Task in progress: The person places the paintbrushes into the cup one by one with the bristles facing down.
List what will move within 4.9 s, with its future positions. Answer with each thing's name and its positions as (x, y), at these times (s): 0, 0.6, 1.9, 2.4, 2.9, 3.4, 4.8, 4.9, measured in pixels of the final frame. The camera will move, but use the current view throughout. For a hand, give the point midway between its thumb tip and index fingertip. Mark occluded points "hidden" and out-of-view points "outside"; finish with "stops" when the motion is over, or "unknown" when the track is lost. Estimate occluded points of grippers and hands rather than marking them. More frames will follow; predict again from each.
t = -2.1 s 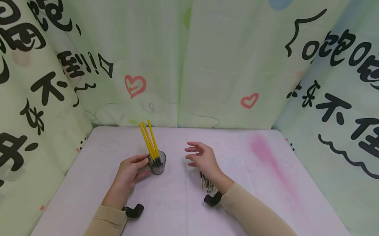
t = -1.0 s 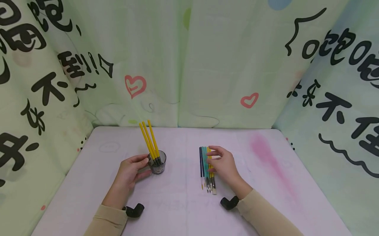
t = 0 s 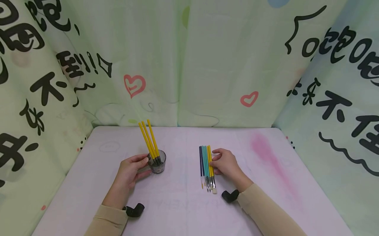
thick yellow paintbrush: (211, 169) (213, 170) (212, 163) (205, 155) (194, 150) (186, 145) (164, 137) (163, 138)
right hand: (215, 157) (216, 158) (215, 153) (209, 146) (200, 140) (192, 135) (170, 129) (169, 131)

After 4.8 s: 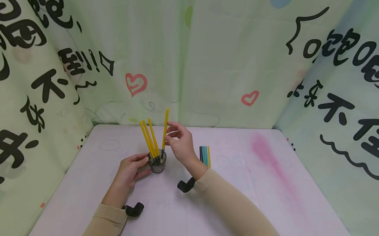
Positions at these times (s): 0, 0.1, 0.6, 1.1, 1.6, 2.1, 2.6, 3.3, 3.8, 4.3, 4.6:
thick yellow paintbrush: (165, 136) (164, 138) (161, 141) (155, 143) stops
right hand: (171, 129) (170, 130) (166, 133) (164, 137) (167, 139) (172, 141) (177, 144) (184, 146) (191, 149) (203, 151) (210, 152)

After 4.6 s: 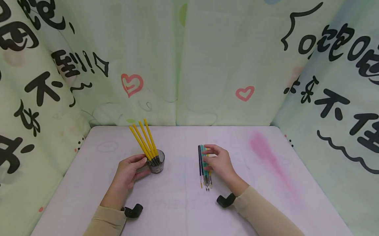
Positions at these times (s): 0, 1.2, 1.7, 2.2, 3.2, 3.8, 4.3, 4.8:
thin yellow paintbrush: (208, 164) (208, 164) (210, 167) (212, 166) (206, 160) (197, 152) (190, 146) (183, 141)
right hand: (208, 151) (213, 155) (214, 156) (215, 155) (209, 148) (201, 142) (195, 136) (189, 133)

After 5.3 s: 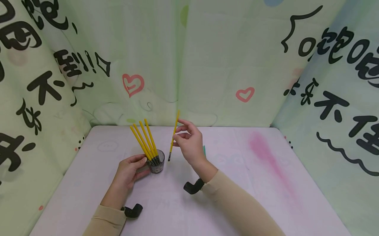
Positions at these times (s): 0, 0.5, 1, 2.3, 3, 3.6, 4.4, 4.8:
thin yellow paintbrush: (174, 135) (166, 135) (164, 136) (157, 141) stops
right hand: (181, 127) (173, 127) (171, 126) (169, 141) (180, 144) (188, 147) (201, 152) (209, 153)

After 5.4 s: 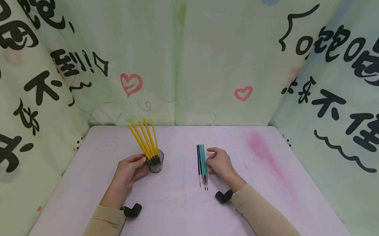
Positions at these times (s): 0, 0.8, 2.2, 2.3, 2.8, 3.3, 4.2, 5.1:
teal paintbrush: (205, 167) (208, 166) (202, 157) (200, 155) (192, 150) (182, 142) (167, 135) (161, 142)
right hand: (211, 155) (213, 154) (206, 147) (204, 146) (197, 139) (188, 133) (174, 126) (166, 134)

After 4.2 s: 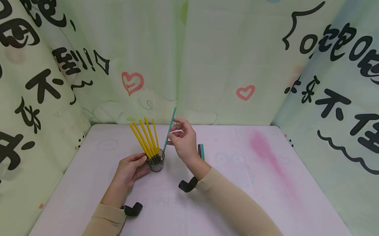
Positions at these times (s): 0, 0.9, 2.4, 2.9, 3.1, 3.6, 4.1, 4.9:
teal paintbrush: (168, 134) (162, 141) stops
right hand: (176, 126) (167, 134) (180, 145) (189, 147) (192, 148) (201, 149) (208, 150) (210, 153)

